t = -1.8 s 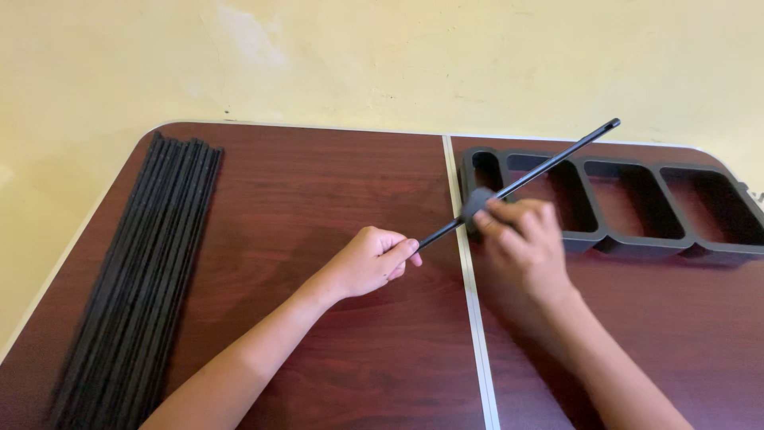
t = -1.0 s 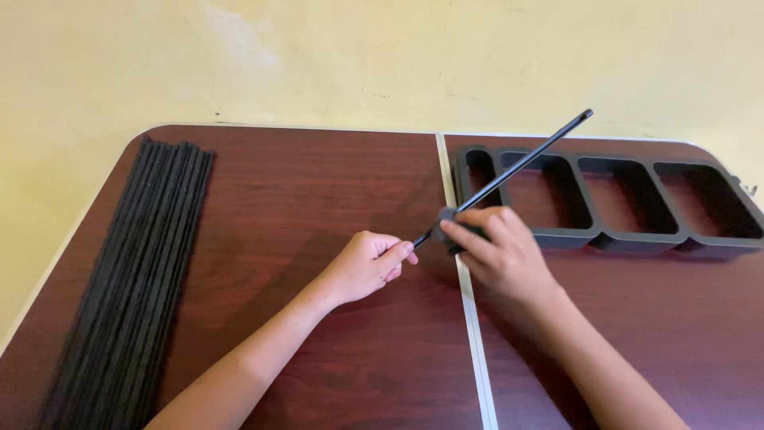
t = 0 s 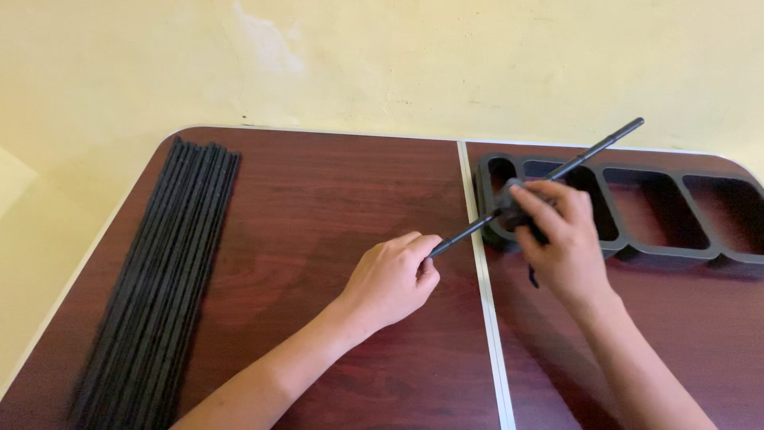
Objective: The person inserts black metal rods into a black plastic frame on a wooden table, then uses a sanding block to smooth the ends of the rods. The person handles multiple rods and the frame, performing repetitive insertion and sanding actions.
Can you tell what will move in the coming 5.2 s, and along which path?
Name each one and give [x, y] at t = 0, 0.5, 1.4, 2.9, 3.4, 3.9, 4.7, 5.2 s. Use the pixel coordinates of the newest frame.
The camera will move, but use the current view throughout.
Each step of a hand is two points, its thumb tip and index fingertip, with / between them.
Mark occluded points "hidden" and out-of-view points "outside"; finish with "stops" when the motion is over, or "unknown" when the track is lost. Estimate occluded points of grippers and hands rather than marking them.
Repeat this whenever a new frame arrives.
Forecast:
black metal rod: [511, 205] [504, 214] [509, 213] [516, 209] [505, 212] [481, 230] [501, 223] [538, 198]
dark gray sanding block: [517, 205] [477, 231] [484, 234] [505, 221] [477, 230] [478, 234] [541, 218] [505, 217]
left hand: [428, 262]/[436, 246] [426, 264]/[437, 243] [431, 259]/[436, 249] [441, 266]/[446, 250] [432, 259]/[429, 247] [427, 257]/[423, 255] [433, 253]/[439, 232] [425, 244]/[437, 238]
right hand: [521, 228]/[511, 189] [485, 254]/[469, 214] [484, 257]/[471, 222] [515, 238]/[497, 208] [487, 252]/[481, 219] [482, 257]/[481, 225] [538, 227]/[549, 192] [511, 239]/[512, 208]

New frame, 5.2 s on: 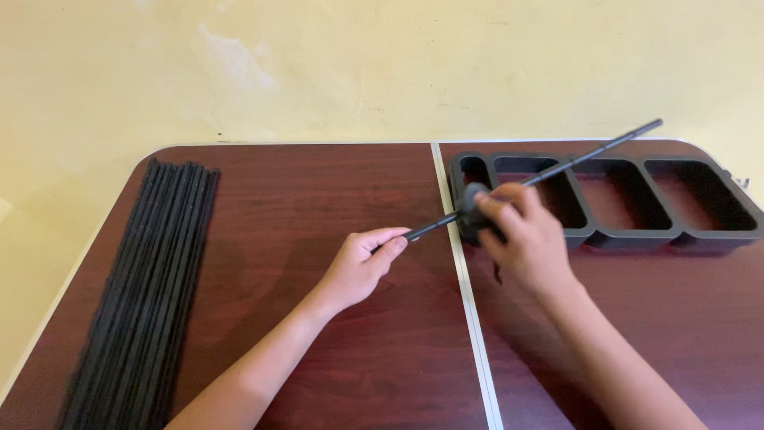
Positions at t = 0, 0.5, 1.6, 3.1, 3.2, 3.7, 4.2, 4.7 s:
black metal rod: [507, 191] [525, 176] [493, 180] [481, 221] stops
dark gray sanding block: [479, 211] [449, 239] [441, 236] [470, 223] [470, 224] [471, 223] [476, 218] [454, 233]
left hand: [405, 242]/[417, 236] [402, 248]/[411, 270] [404, 259]/[394, 283] [413, 269]/[416, 274] [412, 270]/[416, 275] [415, 269]/[415, 270] [415, 268]/[418, 253] [415, 269]/[418, 254]
right hand: [486, 232]/[484, 202] [454, 257]/[444, 234] [452, 257]/[436, 232] [471, 241]/[465, 210] [470, 241]/[464, 209] [472, 235]/[466, 207] [477, 232]/[472, 205] [459, 250]/[450, 220]

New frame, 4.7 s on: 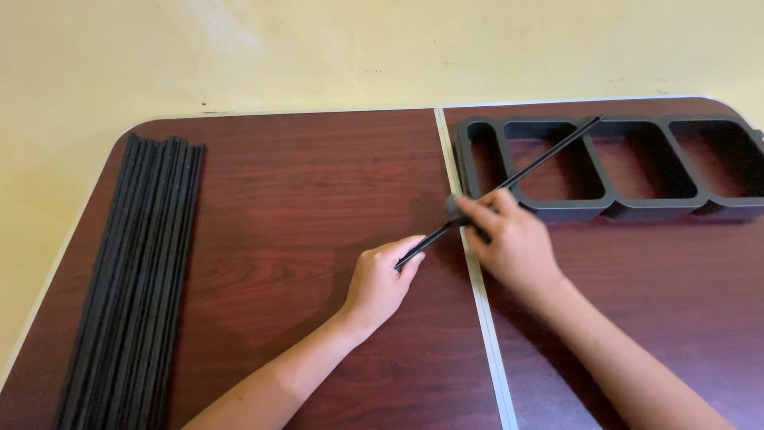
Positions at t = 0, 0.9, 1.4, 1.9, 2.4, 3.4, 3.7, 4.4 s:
black metal rod: [492, 196] [485, 197] [487, 191] [486, 184] stops
dark gray sanding block: [464, 213] [473, 201] [462, 208] [456, 210] [455, 208] [453, 217] [450, 214] [439, 231]
left hand: [422, 253]/[426, 236] [421, 255]/[412, 268] [411, 249]/[413, 258] [417, 251]/[420, 248] [418, 252]/[421, 247] [422, 254]/[426, 246] [421, 251]/[424, 253] [422, 255]/[419, 273]
right hand: [470, 231]/[461, 199] [473, 219]/[471, 188] [466, 227]/[454, 197] [460, 229]/[452, 200] [459, 228]/[448, 202] [462, 239]/[444, 207] [456, 239]/[442, 208] [452, 254]/[434, 222]

